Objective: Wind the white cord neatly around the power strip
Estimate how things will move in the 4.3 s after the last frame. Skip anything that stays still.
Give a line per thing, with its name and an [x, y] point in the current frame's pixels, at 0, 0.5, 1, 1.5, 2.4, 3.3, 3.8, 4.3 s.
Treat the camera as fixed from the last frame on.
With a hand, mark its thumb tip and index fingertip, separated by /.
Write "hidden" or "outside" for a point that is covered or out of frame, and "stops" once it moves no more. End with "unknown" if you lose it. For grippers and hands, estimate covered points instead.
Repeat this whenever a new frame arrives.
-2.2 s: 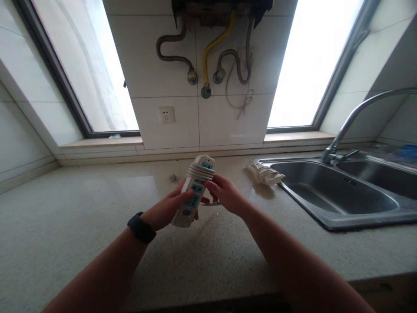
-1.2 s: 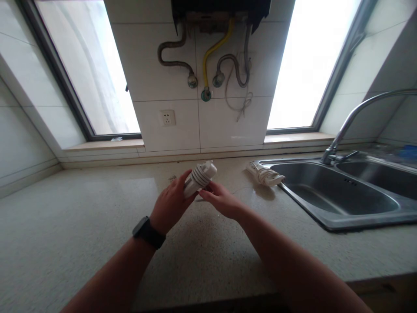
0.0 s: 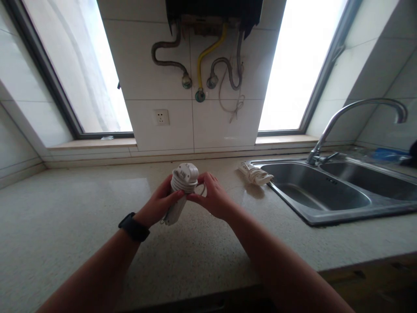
white power strip with cord: [180, 191] [173, 184] [158, 178] [146, 175] [173, 185] [182, 192] [190, 204] [206, 224]
left hand: [182, 191]/[185, 176] [167, 178]/[173, 169] [159, 174]/[156, 160] [133, 165]/[153, 163] [181, 181]/[176, 173] unknown

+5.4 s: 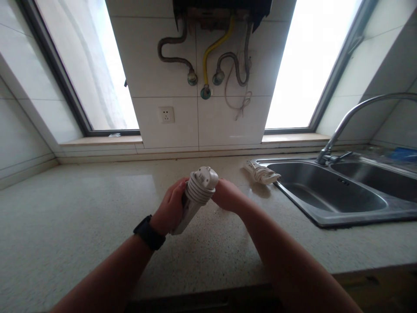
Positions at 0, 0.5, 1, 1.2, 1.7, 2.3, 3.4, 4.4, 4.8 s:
white power strip with cord: [195, 197] [192, 196] [196, 196] [195, 195] [170, 181] [161, 178] [196, 199] [198, 196] [206, 214]
left hand: [185, 180]/[197, 183] [184, 175]/[194, 183] [193, 190]/[199, 177] [190, 188]/[198, 175] [166, 172]/[186, 168] [169, 167]/[166, 166] [198, 212]/[193, 186] [208, 215]/[204, 192] [202, 251]/[217, 205]

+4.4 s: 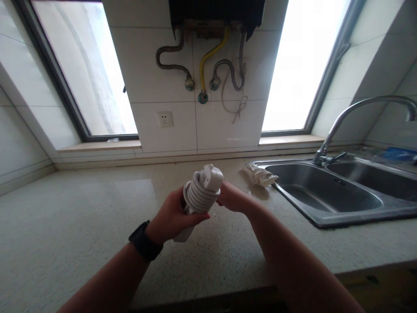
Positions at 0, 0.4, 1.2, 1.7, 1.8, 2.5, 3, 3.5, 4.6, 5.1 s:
white power strip with cord: [197, 199] [205, 218] [215, 244] [193, 203] [188, 199] [180, 196] [182, 196] [184, 196] stops
left hand: [207, 218]/[203, 195] [202, 255]/[216, 207] [220, 230]/[232, 235] [192, 187]/[199, 202] [189, 183]/[192, 199] [181, 180]/[184, 194] [186, 182]/[188, 193] [190, 188]/[194, 184] [190, 184]/[193, 184] [191, 185]/[195, 180]
right hand: [207, 194]/[209, 199] [207, 188]/[209, 194] [218, 170]/[217, 174] [207, 200]/[208, 206] [203, 203]/[204, 208] [197, 219]/[201, 206] [197, 208]/[194, 196] [194, 197]/[199, 186] [194, 194]/[200, 189] [195, 190]/[196, 171]

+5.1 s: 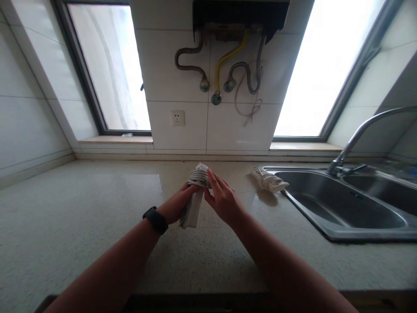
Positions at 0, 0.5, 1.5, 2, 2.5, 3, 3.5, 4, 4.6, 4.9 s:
left hand: [202, 184]/[205, 180] [203, 182]/[204, 179] [201, 181]/[201, 180] [201, 180]/[198, 178] [204, 182]/[200, 182] [206, 186]/[204, 186] [199, 184]/[202, 189] [199, 184]/[200, 187] stops
right hand: [205, 189]/[208, 171] [204, 187]/[208, 176] [209, 184]/[209, 177] [208, 186]/[211, 173] [206, 183]/[208, 175] [209, 182]/[208, 175] [209, 186]/[209, 177] [210, 183]/[207, 175] [211, 180]/[212, 176] [213, 177]/[212, 174]

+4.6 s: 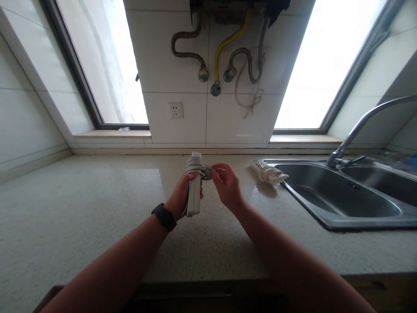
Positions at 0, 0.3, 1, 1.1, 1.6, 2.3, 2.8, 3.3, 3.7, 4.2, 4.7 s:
white power strip with cord: [194, 183] [195, 184] [196, 181] [196, 181] [193, 180] [198, 179] [199, 180] [197, 182] [201, 184] [205, 184] [206, 184]
left hand: [196, 174]/[200, 179] [197, 176]/[200, 177] [201, 179]/[196, 171] [202, 180]/[196, 169] [199, 173]/[188, 170] [199, 172]/[201, 169] [198, 173]/[198, 166] [197, 172]/[199, 173] [208, 189]/[194, 176] [210, 193]/[200, 177] [198, 187]/[200, 177]
right hand: [212, 173]/[213, 168] [214, 170]/[213, 166] [209, 171]/[212, 171] [209, 174]/[209, 172] [203, 183]/[205, 175] [207, 179]/[210, 174] [207, 178]/[206, 171] [207, 178]/[207, 172] [206, 185]/[202, 177] [212, 185]/[206, 178] [213, 184]/[206, 176]

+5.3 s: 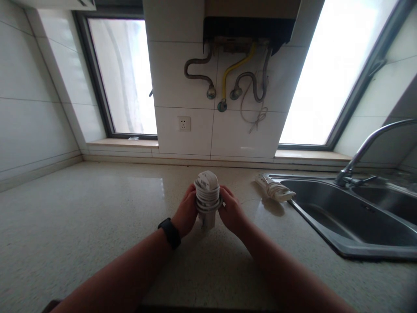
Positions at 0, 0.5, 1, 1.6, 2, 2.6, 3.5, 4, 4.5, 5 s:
white power strip with cord: [208, 198] [211, 200] [212, 200] [209, 200] [209, 202] [204, 194] [200, 187] [201, 184] [189, 186] [187, 188]
left hand: [202, 192]/[206, 190] [205, 194]/[210, 198] [206, 191]/[210, 195] [205, 190]/[211, 194] [217, 215]/[213, 190] [213, 199]/[209, 193] [207, 193]/[201, 184] [207, 193]/[196, 174] [197, 181]/[193, 183] [193, 178]/[191, 183]
right hand: [218, 202]/[209, 192] [218, 200]/[216, 201] [219, 199]/[215, 198] [216, 200]/[212, 194] [217, 198]/[214, 191] [225, 194]/[221, 195] [220, 195]/[218, 200] [224, 186]/[222, 191] [211, 201]/[209, 200] [202, 215]/[201, 213]

